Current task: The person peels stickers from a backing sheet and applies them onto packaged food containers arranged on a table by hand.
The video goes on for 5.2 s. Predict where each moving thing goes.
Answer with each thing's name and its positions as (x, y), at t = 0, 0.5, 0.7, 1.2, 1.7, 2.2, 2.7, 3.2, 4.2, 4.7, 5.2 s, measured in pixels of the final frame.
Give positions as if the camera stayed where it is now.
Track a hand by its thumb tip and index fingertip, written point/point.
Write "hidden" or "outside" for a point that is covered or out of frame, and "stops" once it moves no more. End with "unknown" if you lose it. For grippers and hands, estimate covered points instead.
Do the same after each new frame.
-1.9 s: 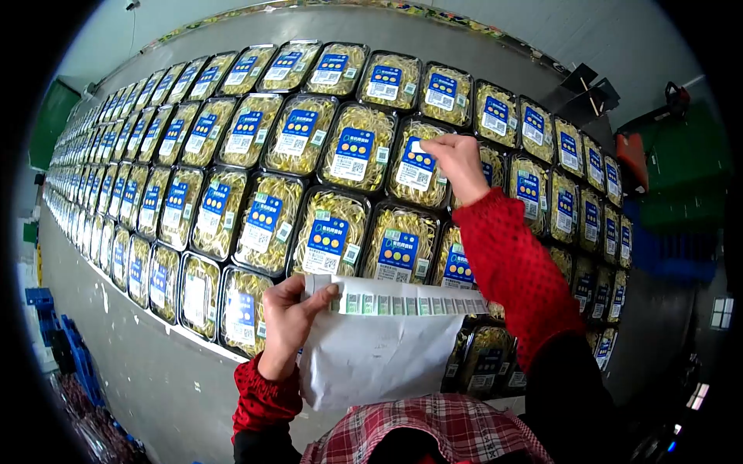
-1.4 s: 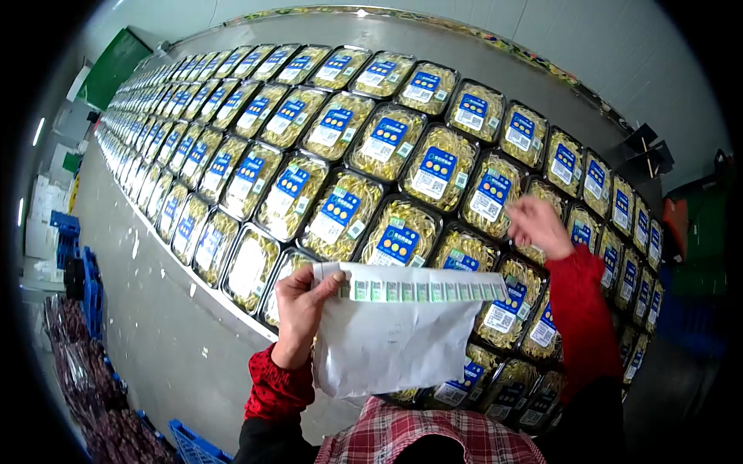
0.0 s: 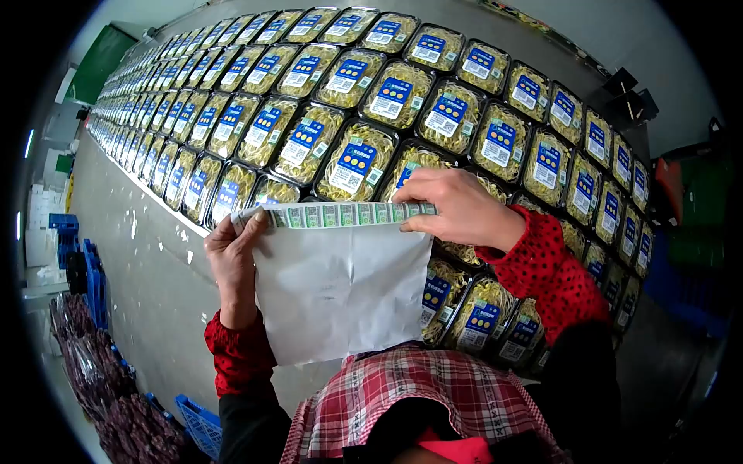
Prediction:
left hand: (260, 216)/(260, 212) (259, 184)/(261, 187) (256, 166)/(257, 173) (234, 159)/(236, 166) (225, 170)/(226, 174) (223, 162)/(225, 164) (227, 150)/(228, 151) (236, 146)/(235, 148) (272, 106)/(275, 107) (341, 115)/(339, 122) (373, 109)/(368, 120)
right hand: (411, 227)/(407, 203) (385, 200)/(386, 184) (369, 175)/(365, 169) (369, 86)/(372, 93) (381, 71)/(397, 72) (354, 59)/(367, 54) (384, 19)/(391, 13) (413, 15)/(425, 9) (342, 123)/(339, 96) (426, 138)/(424, 116) (438, 123)/(440, 123)

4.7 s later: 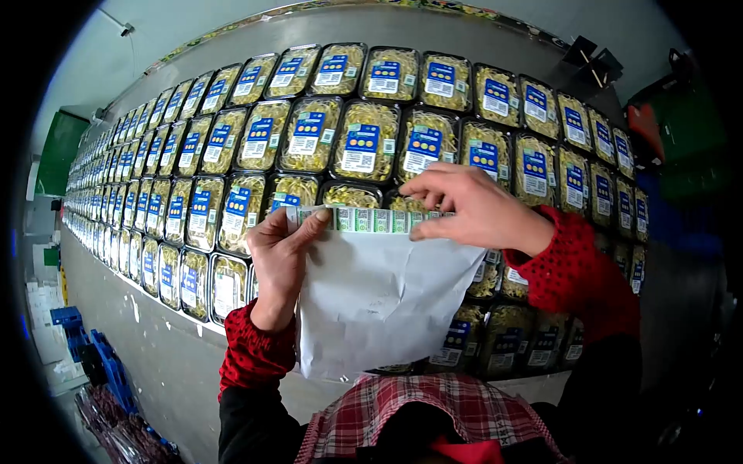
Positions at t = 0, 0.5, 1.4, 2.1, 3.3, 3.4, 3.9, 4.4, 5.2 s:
left hand: (320, 214)/(320, 219) (349, 182)/(346, 195) (330, 198)/(328, 206) (352, 197)/(348, 204) (433, 195)/(428, 195) (454, 197)/(449, 197) (567, 265)/(554, 263) (610, 230)/(599, 246) (563, 219)/(558, 229)
right hand: (421, 220)/(412, 193) (425, 187)/(427, 187) (490, 71)/(496, 74) (535, 84)/(540, 78) (509, 206)/(503, 181) (502, 232)/(497, 200) (577, 274)/(587, 256) (630, 256)/(635, 255) (598, 122)/(604, 126)

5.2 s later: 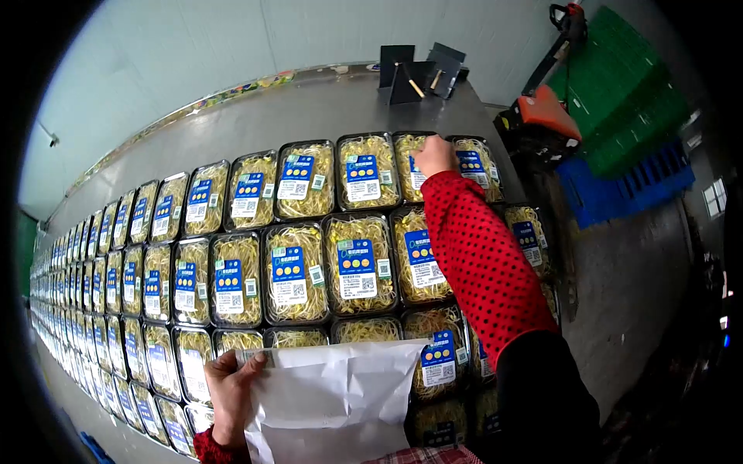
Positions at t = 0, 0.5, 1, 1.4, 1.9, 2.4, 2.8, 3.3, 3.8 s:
left hand: (260, 354)/(256, 367) (276, 361)/(269, 376) (297, 370)/(295, 372) (311, 391)/(306, 381) (312, 406)/(303, 408) (312, 407)/(306, 398) (313, 408)/(307, 402) (327, 418)/(319, 409) (293, 448)/(286, 439)
right hand: (412, 149)/(425, 149) (456, 150)/(462, 144) (474, 225)/(473, 213) (400, 295)/(394, 280) (318, 401)/(302, 392) (428, 235)/(428, 240) (409, 237)/(420, 242) (525, 222)/(529, 220) (515, 231)/(536, 221)

